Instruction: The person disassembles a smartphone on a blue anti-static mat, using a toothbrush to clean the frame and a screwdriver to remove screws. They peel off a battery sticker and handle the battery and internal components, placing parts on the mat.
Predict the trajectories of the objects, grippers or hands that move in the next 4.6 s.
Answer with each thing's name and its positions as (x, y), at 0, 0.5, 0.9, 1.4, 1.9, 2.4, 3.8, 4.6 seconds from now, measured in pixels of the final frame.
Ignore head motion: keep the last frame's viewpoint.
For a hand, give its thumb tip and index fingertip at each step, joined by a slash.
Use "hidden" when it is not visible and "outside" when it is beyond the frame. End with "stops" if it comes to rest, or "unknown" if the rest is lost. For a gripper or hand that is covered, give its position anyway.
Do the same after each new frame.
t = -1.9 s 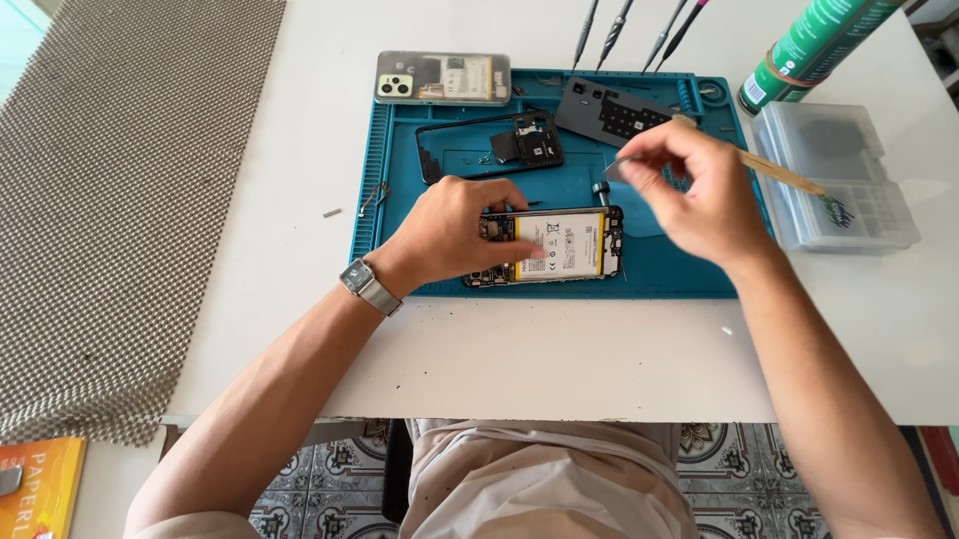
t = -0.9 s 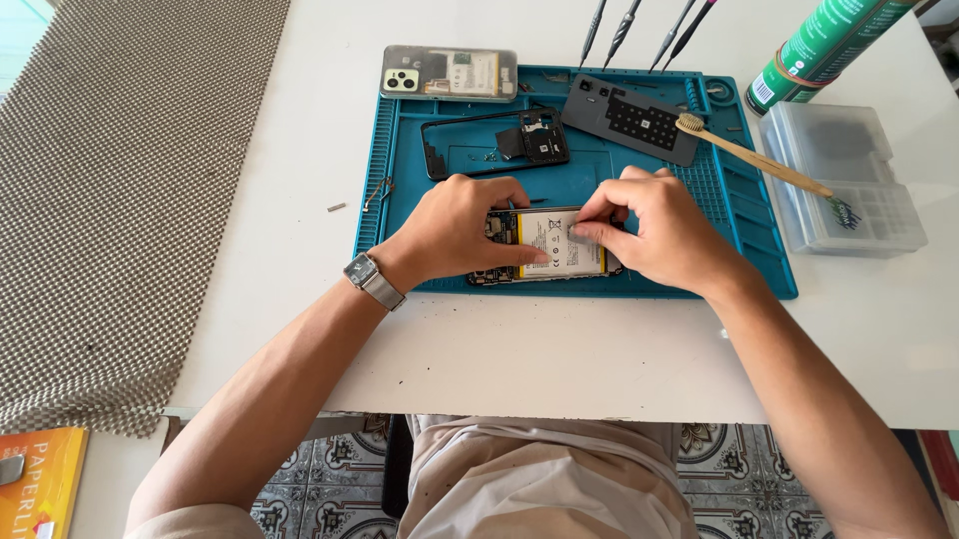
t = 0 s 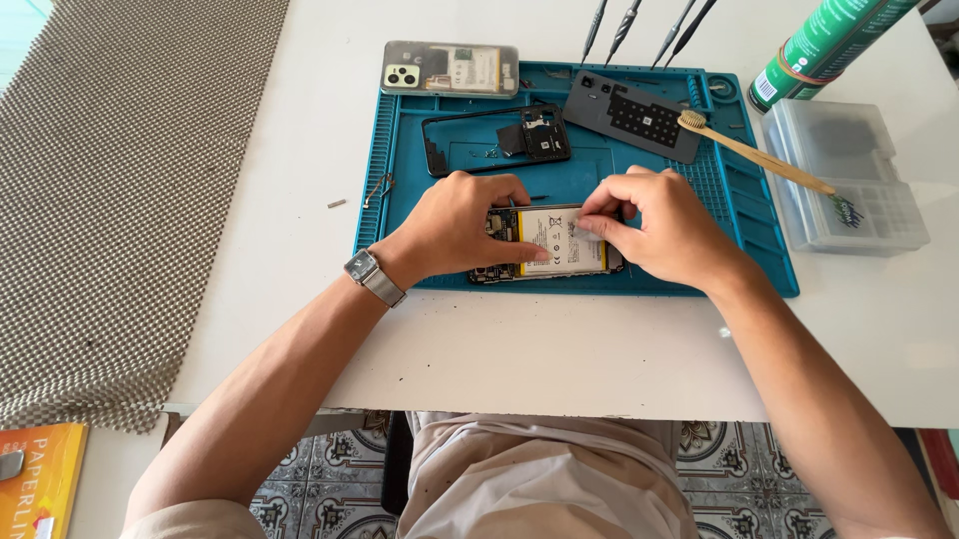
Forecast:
left hand: (543, 261)/(519, 213) (543, 262)/(517, 213) (545, 261)/(519, 211) (544, 263)/(516, 214) (532, 199)/(517, 211) (528, 195)/(510, 215) (526, 200)/(510, 216) (516, 179)/(517, 209)
right hand: (578, 230)/(582, 220) (578, 228)/(581, 217) (577, 226)/(581, 214) (574, 227)/(575, 219) (581, 226)/(588, 224) (589, 247)/(594, 244) (575, 225)/(583, 221) (578, 220)/(588, 213)

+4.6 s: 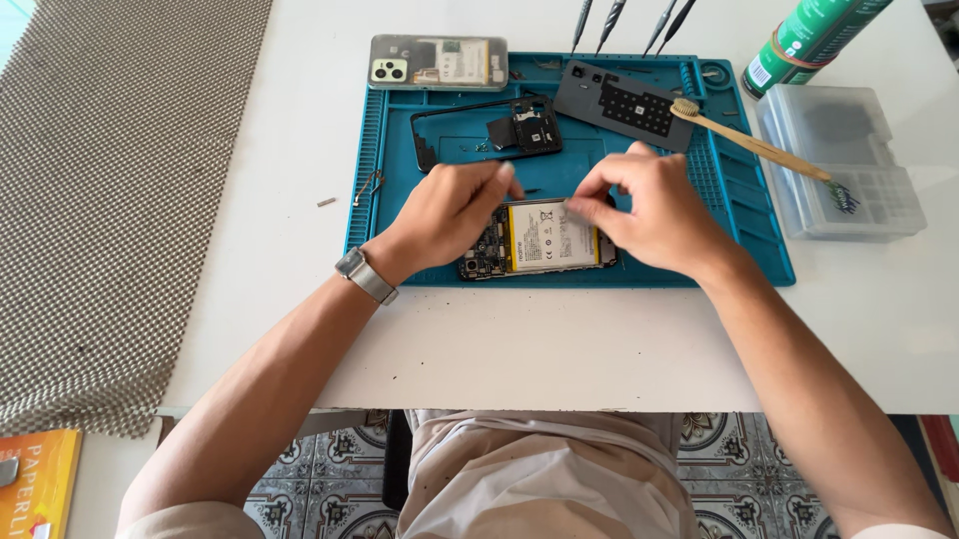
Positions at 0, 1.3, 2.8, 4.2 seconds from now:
opened smartphone with white battery: (536, 238) (530, 179) (525, 244) (526, 247)
thin grey pry pick: (575, 214) (563, 226) (576, 171) (577, 170)
left hand: (507, 173)/(509, 203) (518, 175)/(506, 118) (545, 191)/(535, 186) (547, 198)/(529, 184)
right hand: (570, 213)/(580, 206) (560, 216)/(566, 216) (576, 169)/(561, 159) (574, 169)/(559, 162)

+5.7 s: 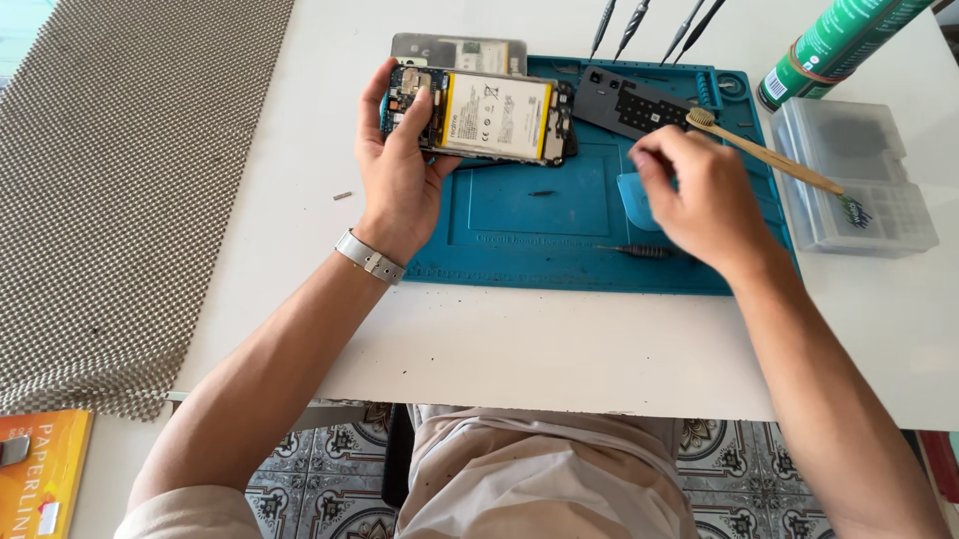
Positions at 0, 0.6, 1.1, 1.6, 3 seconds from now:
opened smartphone with white battery: (477, 115) (484, 122) (494, 132) (515, 158) (555, 214)
dark precision screwdriver: (641, 250) (641, 250) (641, 250) (641, 250) (710, 169)
left hand: (421, 96)/(399, 60) (430, 100)/(411, 70) (447, 99)/(422, 71) (480, 124)/(455, 95) (532, 265)/(507, 177)
right hand: (639, 161)/(638, 155) (549, 215)/(541, 203) (646, 193)/(621, 185) (658, 212)/(678, 190) (705, 191)/(728, 180)

